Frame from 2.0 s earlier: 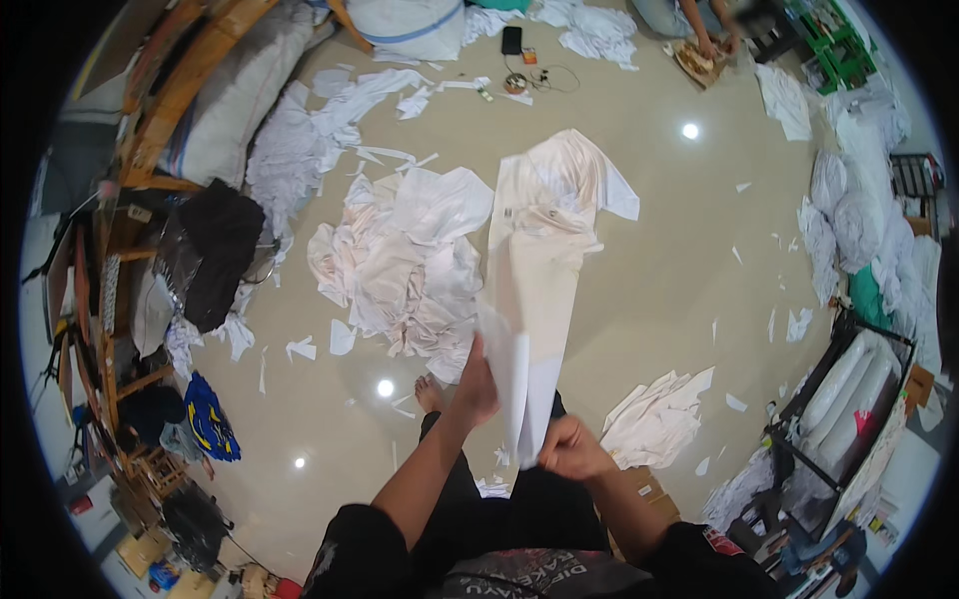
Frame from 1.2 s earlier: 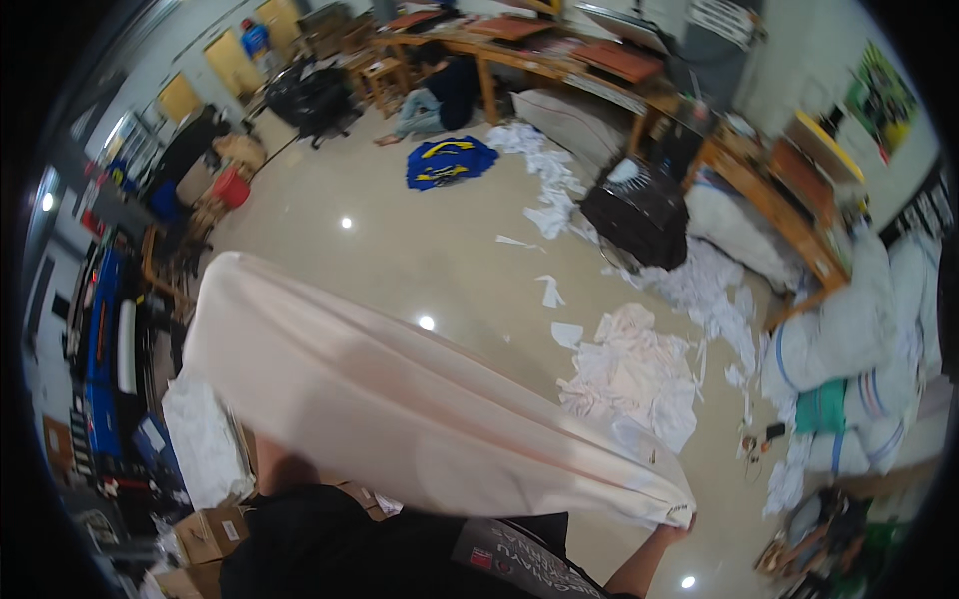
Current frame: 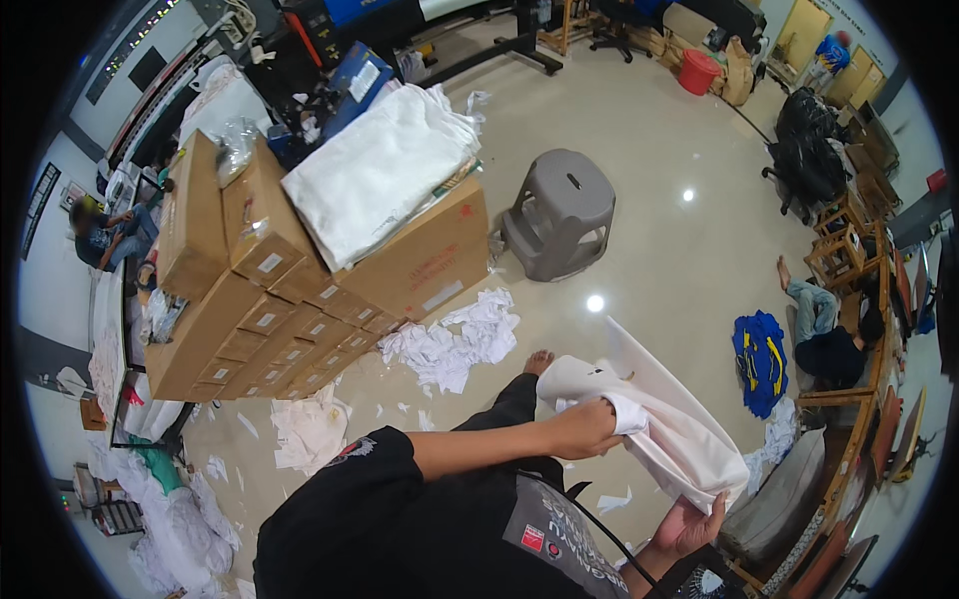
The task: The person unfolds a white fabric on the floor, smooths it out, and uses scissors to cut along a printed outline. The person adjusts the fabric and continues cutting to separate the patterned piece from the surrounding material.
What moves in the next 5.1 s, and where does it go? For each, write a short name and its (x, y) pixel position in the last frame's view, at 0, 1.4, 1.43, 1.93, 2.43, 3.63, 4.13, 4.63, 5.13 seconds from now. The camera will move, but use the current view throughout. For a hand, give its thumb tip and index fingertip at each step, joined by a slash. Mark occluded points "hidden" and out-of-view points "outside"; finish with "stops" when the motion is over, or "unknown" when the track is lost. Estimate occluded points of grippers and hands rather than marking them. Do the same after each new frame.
white printed fabric: (667, 427) (788, 356) (788, 350) (780, 244) (785, 188) (830, 153) (835, 138) (833, 128) (825, 133)
left hand: (622, 432)/(641, 418) (818, 323)/(805, 327) (819, 317)/(804, 320) (822, 236)/(812, 246) (812, 148)/(809, 161) (831, 153)/(827, 157) (832, 128)/(824, 132) (833, 120)/(827, 124) (827, 125)/(819, 126)
right hand: (725, 495)/(726, 468) (763, 406)/(762, 409) (766, 402)/(765, 408) (753, 292)/(765, 285) (781, 263)/(783, 259) (838, 162)/(837, 164) (851, 168)/(850, 170) (854, 178)/(853, 184) (874, 206)/(872, 208)

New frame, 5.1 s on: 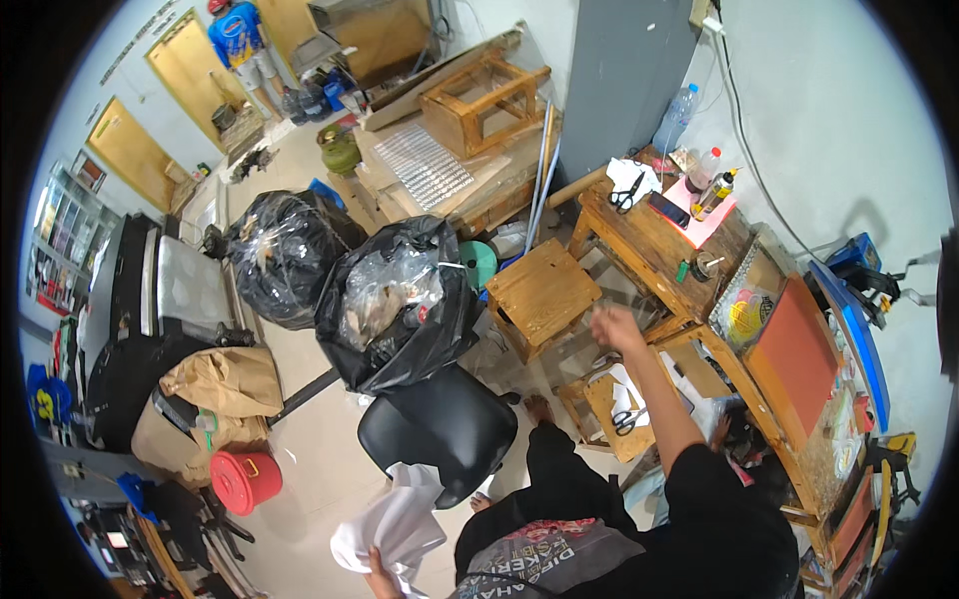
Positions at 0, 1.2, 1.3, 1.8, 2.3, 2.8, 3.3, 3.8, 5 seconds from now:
white printed fabric: (393, 527) (487, 528) (482, 528) outside outside outside outside outside outside
black scissors: (626, 193) (671, 184) (656, 193) (414, 488) outside outside outside outside hidden
left hand: (377, 542)/(374, 531) (488, 561)/(488, 563) (487, 560)/(486, 560) outside outside outside outside outside outside
right hand: (603, 312)/(603, 324) (660, 188)/(661, 202) (653, 192)/(651, 206) (429, 479)/(427, 483) outside outside outside outside outside

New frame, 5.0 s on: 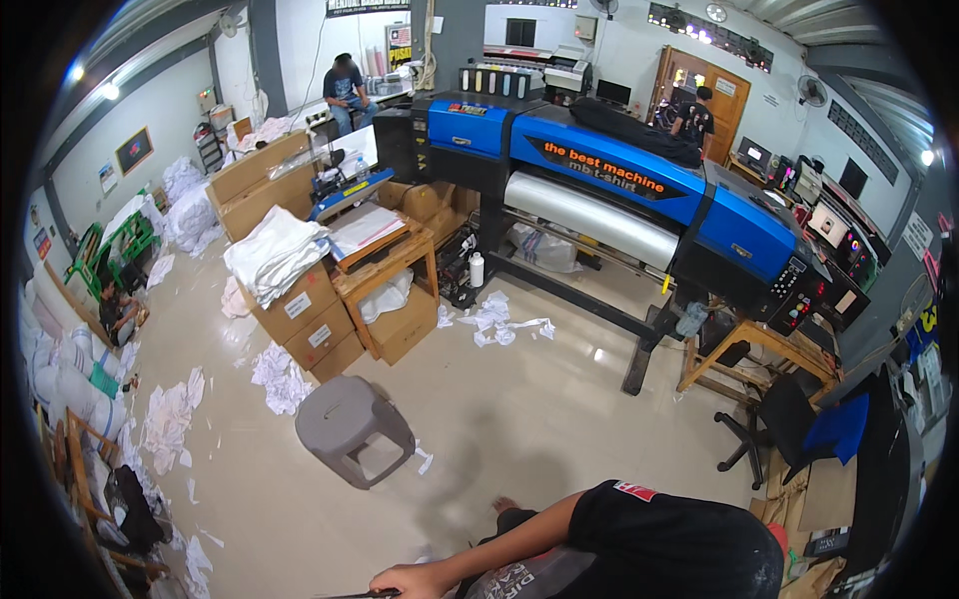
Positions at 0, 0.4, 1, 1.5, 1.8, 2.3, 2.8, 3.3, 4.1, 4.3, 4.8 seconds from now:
white printed fabric: (397, 594) (379, 551) (426, 532) (439, 583) (441, 586) (445, 591) outside outside outside outside outside
black scissors: (367, 595) (345, 522) (467, 461) (495, 499) (493, 509) (491, 511) (489, 527) (474, 506) (316, 457) (311, 438) (337, 399)
left hand: (400, 563)/(374, 553) (413, 552)/(394, 543) (380, 575)/(378, 568) (420, 580)/(408, 574) (427, 584)/(416, 578) outside/(438, 593) outside outside outside outside outside
right hand: outside (359, 539)/(358, 535) (474, 473)/(479, 468) (502, 519)/(514, 503) (500, 525)/(504, 509) (503, 521)/(511, 512) (493, 536)/(514, 524) (473, 516)/(488, 498) (322, 454)/(314, 453) (319, 443)/(314, 442) (345, 399)/(342, 397)

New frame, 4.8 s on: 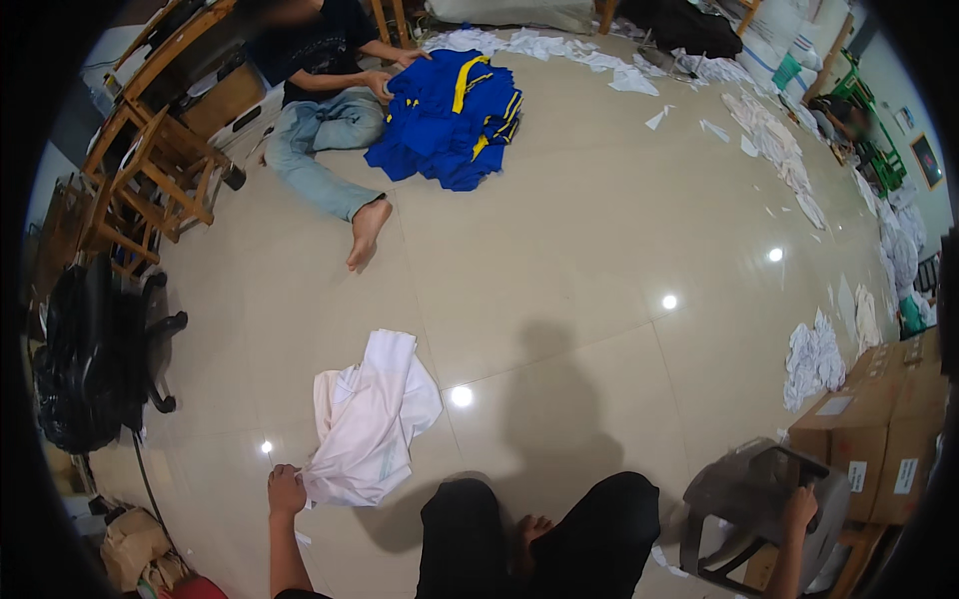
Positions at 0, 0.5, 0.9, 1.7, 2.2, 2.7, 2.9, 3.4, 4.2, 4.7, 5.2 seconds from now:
white printed fabric: (372, 422) (359, 444) (386, 501) (416, 561) (397, 546) (513, 544) (515, 532) outside (461, 403) stops
black scissors: (802, 482) (652, 475) hidden hidden hidden hidden hidden hidden hidden hidden hidden
left hand: (298, 474)/(293, 469) (292, 463)/(299, 457) (498, 432)/(490, 416) (552, 543)/(549, 526) outside (397, 519)/(400, 504) (358, 492)/(357, 479) unknown
right hand: (795, 495)/(799, 492) (647, 485)/(655, 487) (629, 526)/(638, 518) (519, 591)/(510, 578) (547, 500)/(548, 484) (711, 555)/(716, 541) (741, 507)/(738, 494) (830, 410)/(844, 385) (646, 446)/(652, 440) (595, 441)/(593, 417) (607, 445)/(605, 440)

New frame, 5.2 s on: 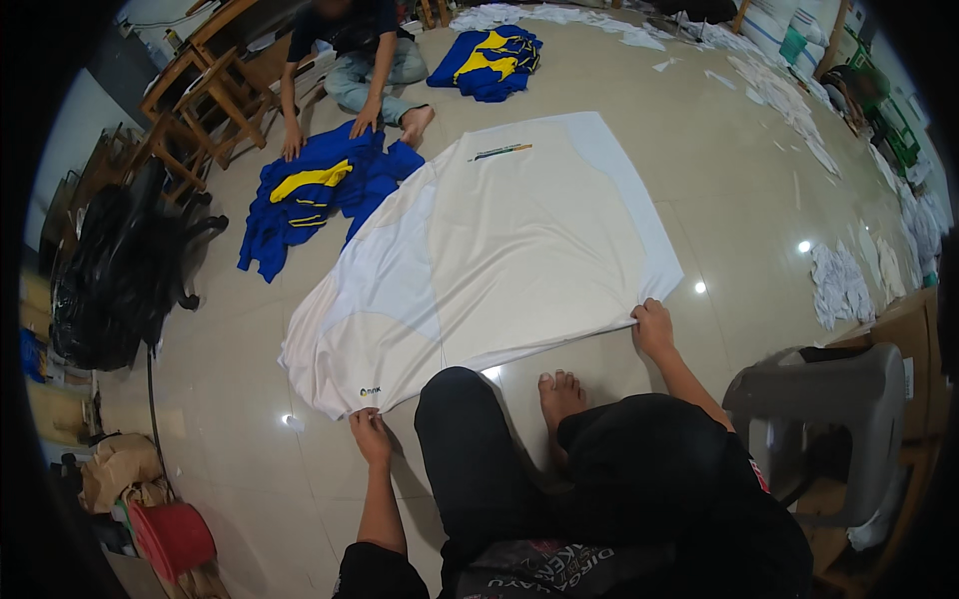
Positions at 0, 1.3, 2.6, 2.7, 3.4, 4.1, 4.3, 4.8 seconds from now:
white printed fabric: (487, 262) (426, 178) (475, 281) (475, 282) (481, 299) (478, 306) (476, 313) (488, 333)
left hand: (375, 418)/(371, 409) (187, 256)/(178, 237) (303, 420)/(303, 399) (302, 421)/(302, 400) (265, 427)/(263, 404) (261, 440)/(257, 418) (263, 455)/(260, 429) (247, 466)/(242, 445)
right hand: (638, 322)/(635, 314) (691, 69)/(687, 72) (651, 320)/(655, 315) (653, 322)/(657, 317) (671, 333)/(673, 331) (672, 344)/(674, 342) (675, 353)/(675, 351) (703, 359)/(700, 357)

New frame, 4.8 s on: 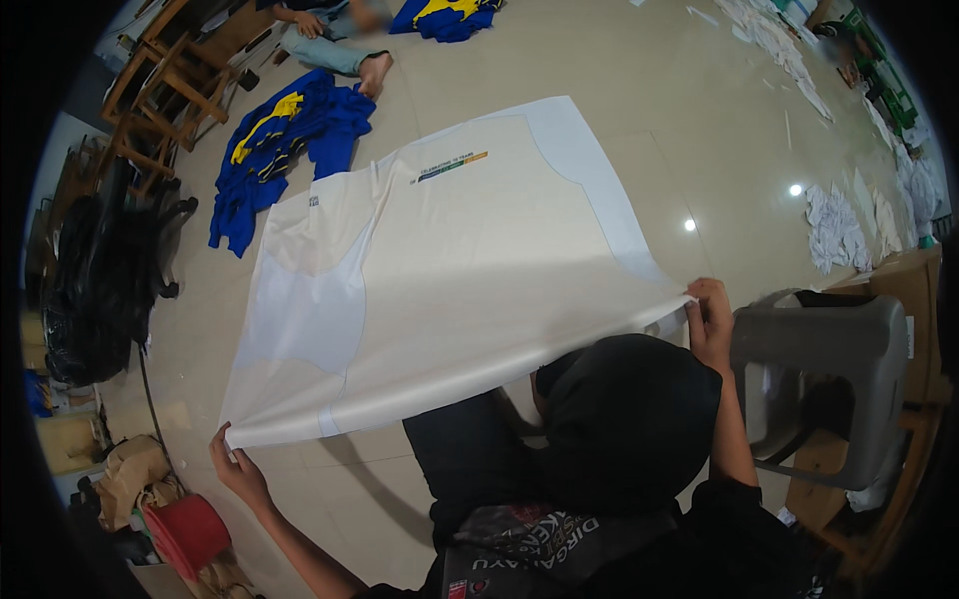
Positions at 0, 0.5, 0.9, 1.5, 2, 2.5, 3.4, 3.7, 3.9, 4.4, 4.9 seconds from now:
white printed fabric: (450, 277) (436, 232) (446, 233) (449, 237) (445, 244) (449, 238) (452, 236) stops
left hand: (233, 447)/(225, 426) (253, 322)/(250, 308) (351, 339)/(329, 316) (367, 339)/(342, 325) (351, 350)/(326, 338) (359, 373)/(340, 364) (357, 373)/(339, 373) (431, 311)/(427, 301) (528, 319)/(522, 306) (538, 314)/(535, 309) (536, 313)/(534, 311)
right hand: (692, 298)/(689, 295) (589, 192)/(591, 191) (586, 225)/(596, 204) (622, 187)/(626, 190) (623, 246)/(634, 230) (631, 247)/(637, 234) (629, 239)/(631, 238) (624, 238)/(628, 239) (619, 241)/(623, 241) (624, 242)/(631, 245) (622, 242)/(630, 244)

